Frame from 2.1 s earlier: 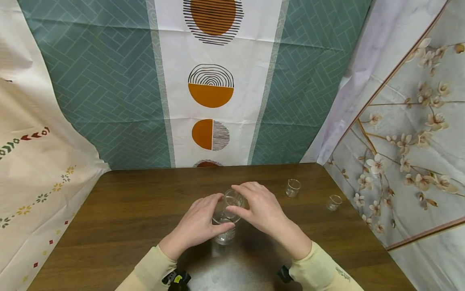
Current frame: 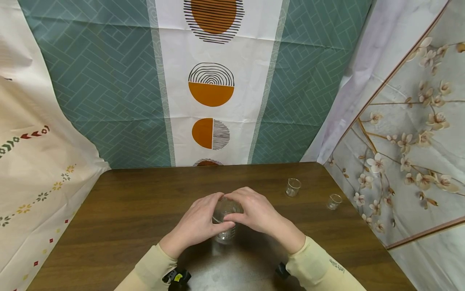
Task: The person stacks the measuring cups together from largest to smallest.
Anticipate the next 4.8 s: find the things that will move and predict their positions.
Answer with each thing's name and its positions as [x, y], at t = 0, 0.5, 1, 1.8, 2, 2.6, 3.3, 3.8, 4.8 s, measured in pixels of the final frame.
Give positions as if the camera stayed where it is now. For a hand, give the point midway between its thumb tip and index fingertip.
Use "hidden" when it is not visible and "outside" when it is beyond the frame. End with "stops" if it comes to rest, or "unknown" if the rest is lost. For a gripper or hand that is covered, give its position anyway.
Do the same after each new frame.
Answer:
medium clear glass beaker: [230, 211] [230, 212] [228, 215] [226, 219] [226, 220] [226, 223] [226, 224] stops
right hand: [222, 209] [221, 210] [221, 212] [219, 215] [220, 216] [222, 221] stops

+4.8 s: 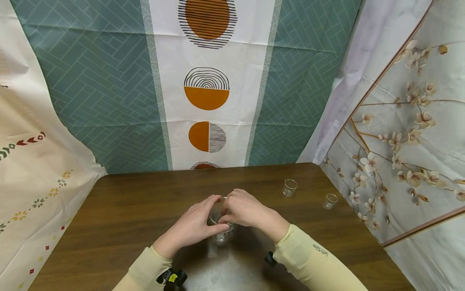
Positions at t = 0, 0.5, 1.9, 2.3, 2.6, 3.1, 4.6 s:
right hand: [220, 222] [219, 219] [224, 215] [226, 214] [227, 214] [229, 212] [240, 204]

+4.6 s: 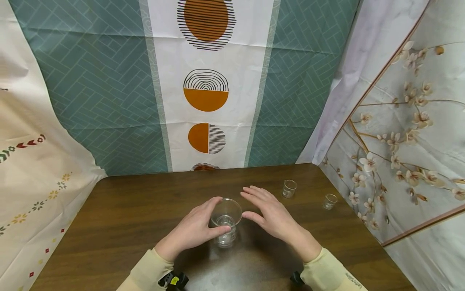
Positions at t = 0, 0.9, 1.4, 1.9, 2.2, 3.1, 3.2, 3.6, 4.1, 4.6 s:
right hand: [239, 205] [246, 202] [250, 201] [252, 199] [254, 199] unknown

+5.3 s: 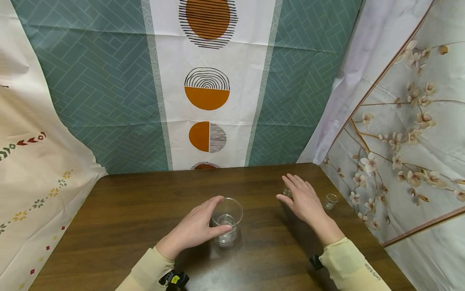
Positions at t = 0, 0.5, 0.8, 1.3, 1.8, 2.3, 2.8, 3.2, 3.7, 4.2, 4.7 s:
right hand: [279, 187] [282, 185] [284, 184] stops

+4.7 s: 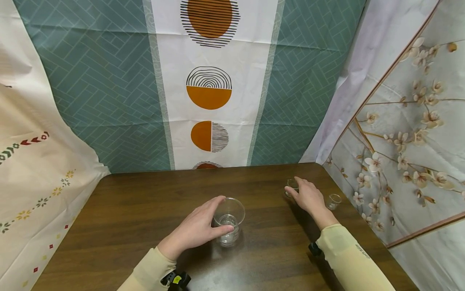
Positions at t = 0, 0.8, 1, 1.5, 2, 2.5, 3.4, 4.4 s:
small clear glass beaker: [291, 188] [292, 188] [291, 188] [291, 188] [291, 189] [290, 190] [287, 189] [280, 190]
right hand: [289, 182] [289, 184] [289, 184] [289, 184] [289, 184] [289, 185] [284, 185] [277, 188]

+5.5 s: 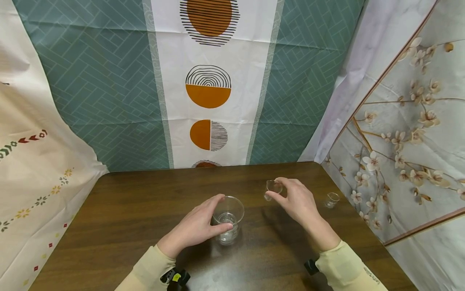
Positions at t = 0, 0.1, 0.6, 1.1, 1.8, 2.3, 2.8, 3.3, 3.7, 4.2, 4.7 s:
small clear glass beaker: [272, 190] [272, 191] [269, 192] [266, 194] [263, 195] [259, 197] [256, 198] [253, 198] [251, 197] [247, 199] [242, 199]
right hand: [269, 189] [268, 189] [265, 190] [263, 192] [259, 194] [255, 195] [252, 197] [248, 198] [247, 197] [242, 198] [237, 198]

